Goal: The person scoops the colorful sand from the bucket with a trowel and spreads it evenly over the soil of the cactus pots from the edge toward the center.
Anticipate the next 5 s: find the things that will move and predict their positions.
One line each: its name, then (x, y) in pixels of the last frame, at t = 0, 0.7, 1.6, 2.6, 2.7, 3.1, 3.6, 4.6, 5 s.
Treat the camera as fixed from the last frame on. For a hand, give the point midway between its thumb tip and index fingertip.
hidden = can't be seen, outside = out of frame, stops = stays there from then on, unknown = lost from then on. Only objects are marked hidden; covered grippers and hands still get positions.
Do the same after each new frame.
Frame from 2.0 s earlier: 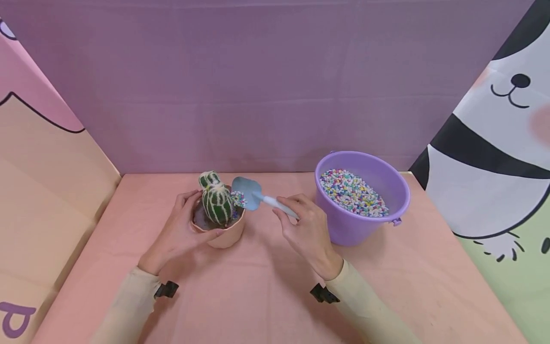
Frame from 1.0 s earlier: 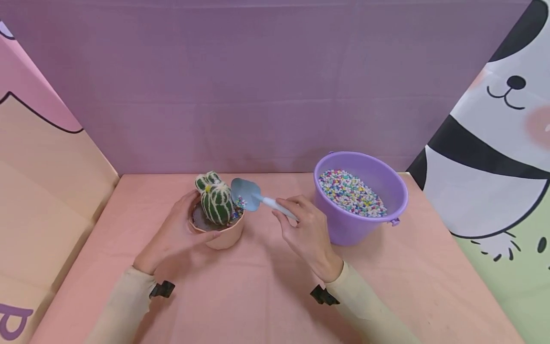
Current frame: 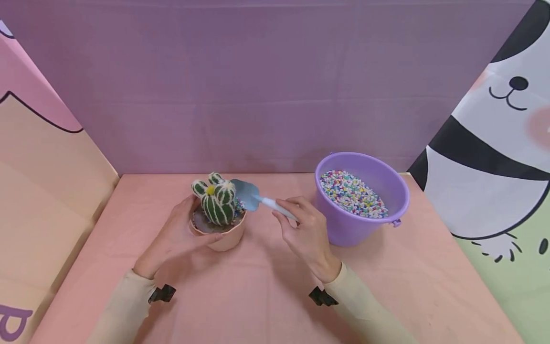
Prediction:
light blue trowel: (260, 199) (260, 198) (267, 199) (281, 199) (283, 198) (296, 197) (305, 197) (353, 185) (364, 185)
left hand: (230, 210) (232, 211) (221, 212) (251, 243) (255, 244) (267, 239) (282, 232) (316, 207) (332, 195)
right hand: (285, 206) (286, 206) (294, 204) (311, 204) (313, 203) (324, 203) (336, 203) (383, 193) (395, 189)

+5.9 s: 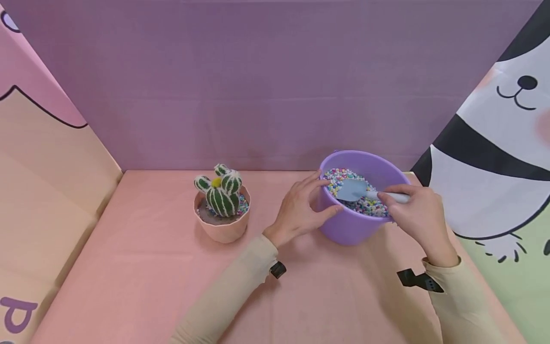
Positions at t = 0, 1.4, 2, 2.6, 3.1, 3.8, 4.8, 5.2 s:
light blue trowel: (366, 193) (380, 191) (382, 192) (373, 190) (359, 192) (346, 188) (312, 194) (299, 197)
left hand: (343, 194) (344, 194) (343, 193) (328, 199) (314, 208) (298, 214) (253, 214) (234, 211)
right hand: (388, 193) (407, 197) (410, 198) (402, 197) (389, 198) (378, 194) (343, 198) (329, 199)

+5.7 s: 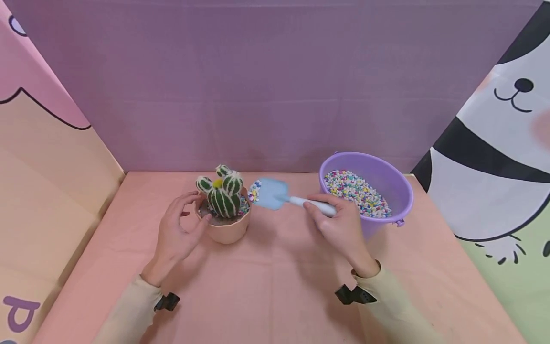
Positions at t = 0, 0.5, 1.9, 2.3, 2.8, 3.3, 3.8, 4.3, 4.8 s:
light blue trowel: (286, 198) (276, 197) (272, 196) stops
left hand: (218, 205) (219, 203) (228, 211) stops
right hand: (315, 201) (303, 200) (298, 203) (296, 203) stops

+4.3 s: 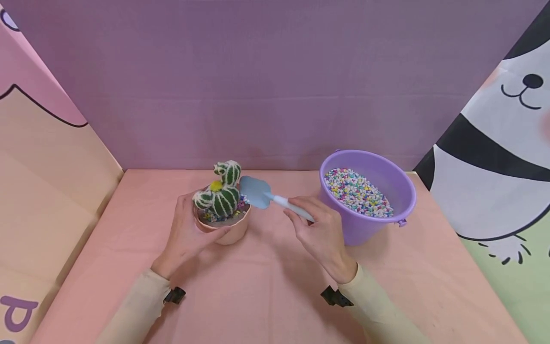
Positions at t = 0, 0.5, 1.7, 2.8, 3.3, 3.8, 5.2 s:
light blue trowel: (271, 196) (270, 196) (298, 190) (339, 189) (360, 187) (370, 190) (369, 197)
left hand: (231, 206) (230, 207) (213, 198) (271, 217) (295, 218) (325, 215) (342, 196)
right hand: (297, 205) (296, 206) (328, 198) (371, 193) (392, 192) (399, 195) (397, 196)

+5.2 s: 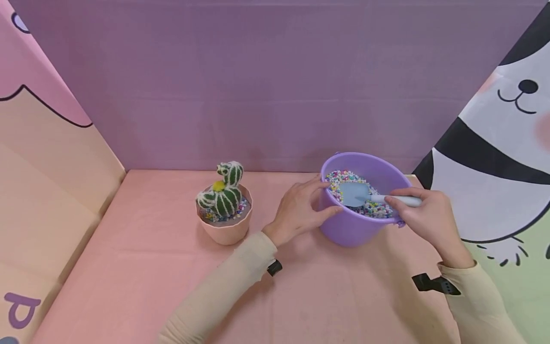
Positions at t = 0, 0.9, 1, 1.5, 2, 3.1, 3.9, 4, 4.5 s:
light blue trowel: (370, 198) (382, 192) (385, 192) (387, 192) (386, 193) (363, 195) (345, 196) (343, 197) (332, 200)
left hand: (343, 197) (342, 194) (342, 194) (342, 194) (334, 198) (302, 212) (275, 216) (270, 217) (241, 222)
right hand: (397, 198) (412, 197) (415, 197) (418, 198) (417, 200) (393, 199) (376, 200) (374, 201) (364, 203)

